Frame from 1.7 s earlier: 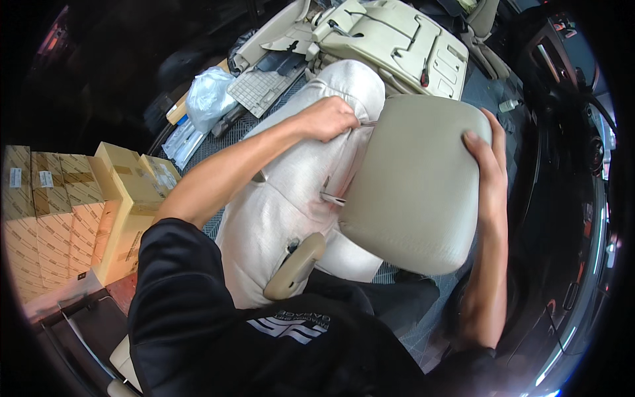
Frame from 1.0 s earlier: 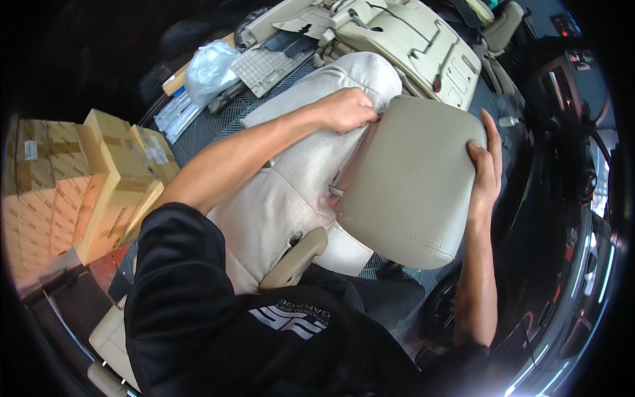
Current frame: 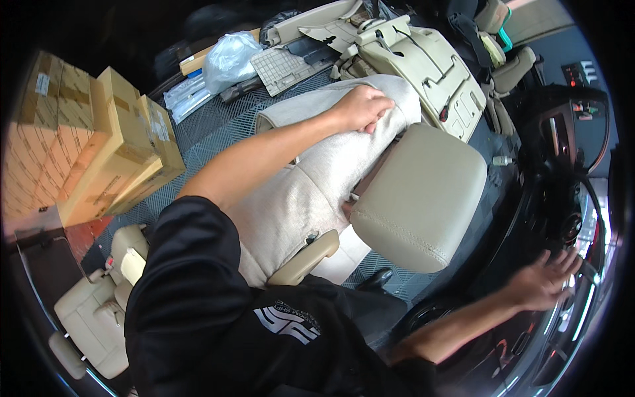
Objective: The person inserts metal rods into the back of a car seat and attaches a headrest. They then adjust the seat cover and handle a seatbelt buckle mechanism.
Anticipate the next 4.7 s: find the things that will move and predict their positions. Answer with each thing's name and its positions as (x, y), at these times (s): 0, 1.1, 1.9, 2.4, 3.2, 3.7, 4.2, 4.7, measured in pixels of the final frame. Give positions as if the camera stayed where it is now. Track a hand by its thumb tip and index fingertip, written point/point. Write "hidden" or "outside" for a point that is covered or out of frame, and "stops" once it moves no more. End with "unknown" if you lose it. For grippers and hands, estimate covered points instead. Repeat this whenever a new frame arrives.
car seat with off-white fabric cover: (298, 189) (314, 172) (311, 178) (314, 180) (280, 184) (236, 181) stops
beige plastic seatbelt guide: (305, 258) (305, 258) (305, 258) (305, 258) (305, 258) (305, 258) (250, 213) (239, 210)
left hand: (393, 104)/(381, 116) (314, 120)/(304, 122) (308, 116)/(301, 120) (319, 110)/(311, 125) (276, 256)/(258, 206) (221, 207)/(220, 176) (221, 211)/(220, 177) (235, 250)/(228, 197)
right hand: (569, 284)/(578, 252) (449, 120)/(440, 114) (415, 68)/(410, 85) (407, 56)/(407, 83) (414, 49)/(414, 64) (339, 208)/(337, 204) (281, 204)/(296, 189) (275, 188)/(282, 166)

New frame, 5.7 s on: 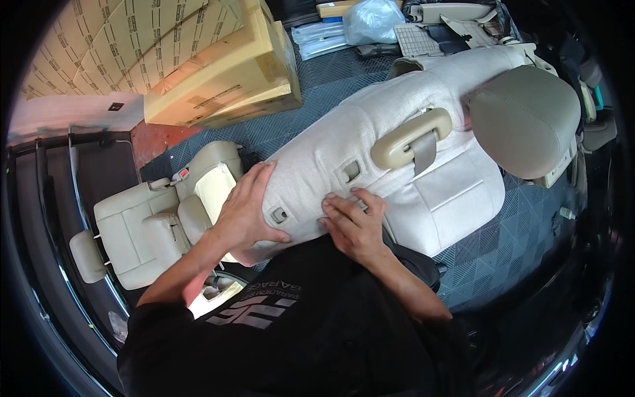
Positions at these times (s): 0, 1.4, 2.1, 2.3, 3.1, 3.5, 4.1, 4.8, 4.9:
car seat with off-white fabric cover: (362, 144) (382, 127) (415, 107) (415, 107) (415, 107) (415, 107) (415, 107) (378, 111) (383, 108)
beige plastic seatbelt guide: (411, 138) (411, 138) (408, 145) (407, 142) (406, 136) (394, 138) (388, 142) (406, 138) (409, 136)
left hand: (284, 237)/(271, 164) (329, 197)/(322, 129) (401, 126)/(412, 114) (398, 126)/(415, 118) (382, 175)/(384, 125) (386, 168)/(384, 121) (372, 171)/(367, 119) (336, 191)/(324, 130) (341, 184)/(327, 128)
right hand: (329, 221)/(328, 206) (406, 154)/(454, 115) (431, 148)/(442, 120) (431, 140)/(439, 121) (479, 127)/(485, 116) (402, 84)/(412, 111) (381, 128)/(385, 88) (375, 171)/(391, 131) (381, 171)/(402, 132)

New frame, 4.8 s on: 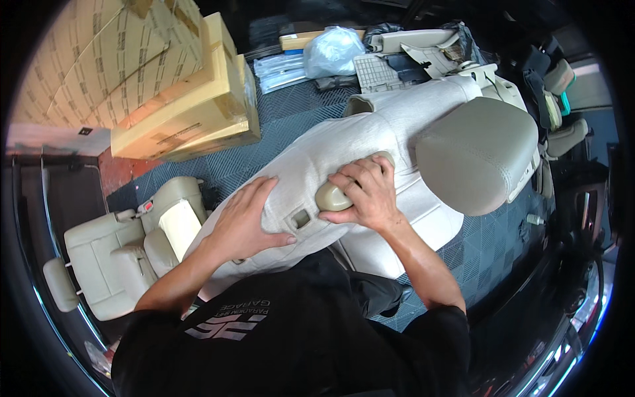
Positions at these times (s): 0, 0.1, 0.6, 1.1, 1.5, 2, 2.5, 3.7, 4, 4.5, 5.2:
car seat with off-white fabric cover: (322, 164) (328, 159) (348, 155) (332, 166) (320, 171) (331, 155) (331, 155) (308, 172) (306, 175) (301, 178) (300, 177)
left hand: (288, 234)/(275, 177) (292, 228)/(278, 174) (310, 221)/(302, 142) (388, 141)/(352, 137) (385, 134)/(354, 137) (341, 164)/(340, 130) (305, 210)/(299, 152) (298, 255)/(301, 219) (297, 250)/(298, 223) (301, 250)/(294, 225) (293, 247)/(291, 224)
right hand: (324, 214)/(338, 177) (330, 214)/(349, 177) (401, 143)/(403, 137) (404, 157)/(405, 151) (398, 167)/(397, 159) (396, 178)/(401, 174) (332, 202)/(363, 173) (323, 213)/(352, 178) (329, 202)/(360, 162) (330, 198)/(357, 159) (323, 199)/(347, 155)

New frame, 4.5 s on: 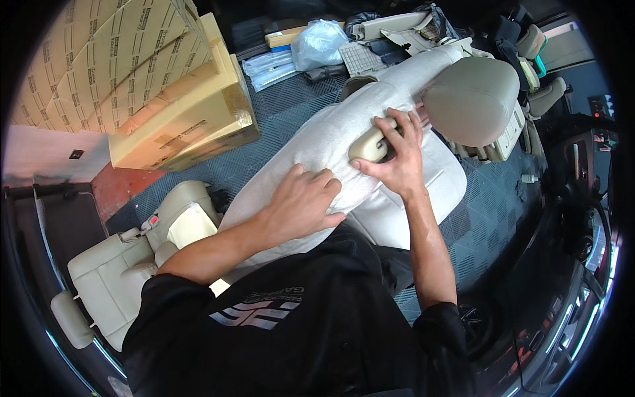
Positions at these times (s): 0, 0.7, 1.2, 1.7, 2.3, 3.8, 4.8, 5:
gray-beige leather headrest: (470, 101) (470, 101) (470, 101) (470, 101) (470, 101) (460, 92) (492, 212) (480, 220)
car seat with off-white fabric cover: (327, 149) (329, 146) (336, 133) (336, 133) (316, 163) (324, 190) (368, 212) (366, 209)
left hand: (338, 219)/(329, 194) (332, 216)/(327, 193) (352, 212)/(361, 153) (349, 204)/(358, 155) (258, 247)/(238, 207) (235, 213)/(240, 206) (284, 263)/(307, 264) (286, 268)/(307, 269)
right hand: (358, 164)/(377, 124) (351, 167)/(368, 121) (395, 143)/(395, 112) (374, 104)/(381, 126) (345, 159)/(346, 138) (334, 144)/(342, 124) (448, 245)/(444, 238) (439, 250)/(429, 242)

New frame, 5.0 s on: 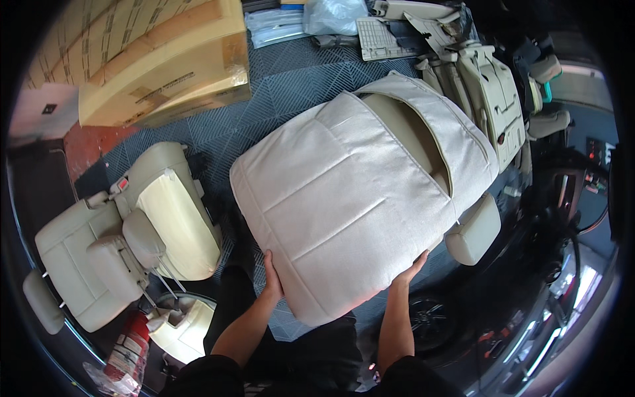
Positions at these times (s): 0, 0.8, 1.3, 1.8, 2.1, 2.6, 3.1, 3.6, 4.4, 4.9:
gray-beige leather headrest: (473, 230) (447, 236) (447, 228) stops
car seat with off-white fabric cover: (357, 194) (352, 182) (353, 181) (353, 181) (354, 175) (353, 160) (360, 159) (367, 161) (385, 169) (371, 158)
left hand: (267, 250)/(288, 251) (199, 203)/(204, 198) (191, 199)/(196, 198) (294, 116)/(291, 121) (357, 93)/(357, 104) (365, 72)/(368, 82) (380, 71)/(375, 80) (396, 69)/(383, 76) (397, 84)/(386, 85) (371, 61)/(361, 69)
right hand: (430, 252)/(418, 240) (309, 268)/(323, 259) (392, 284)/(396, 276) (381, 194)/(408, 205) (390, 188)/(409, 194) (367, 72)/(370, 89) (381, 71)/(383, 77) (396, 88)/(392, 94) (393, 94)/(389, 100) (380, 87)/(377, 92)

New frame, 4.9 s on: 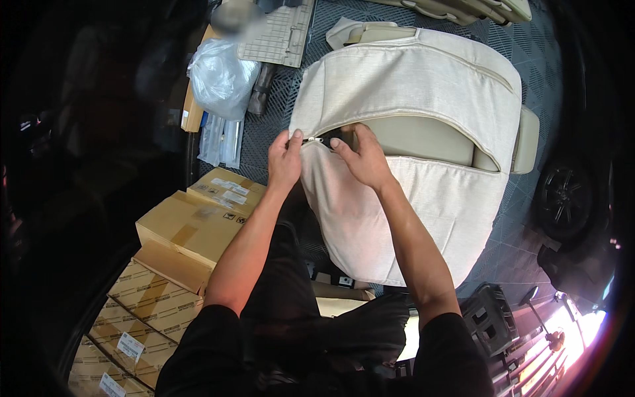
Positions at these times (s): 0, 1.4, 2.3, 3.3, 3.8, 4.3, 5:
car seat with off-white fabric cover: (407, 164) (404, 176) (408, 166) (415, 165) (419, 169) (419, 168) (411, 164)
left hand: (301, 131)/(306, 140) (291, 122)/(297, 130) (298, 122)/(311, 125) (309, 125)/(309, 140) (312, 126)/(313, 139) (315, 125)/(315, 137) (298, 120)/(295, 131)
right hand: (339, 140)/(343, 138) (421, 177)/(437, 175) (333, 143)/(335, 141) (314, 141)/(321, 145) (336, 154)/(343, 160) (342, 148)/(351, 152) (361, 151)/(367, 143)

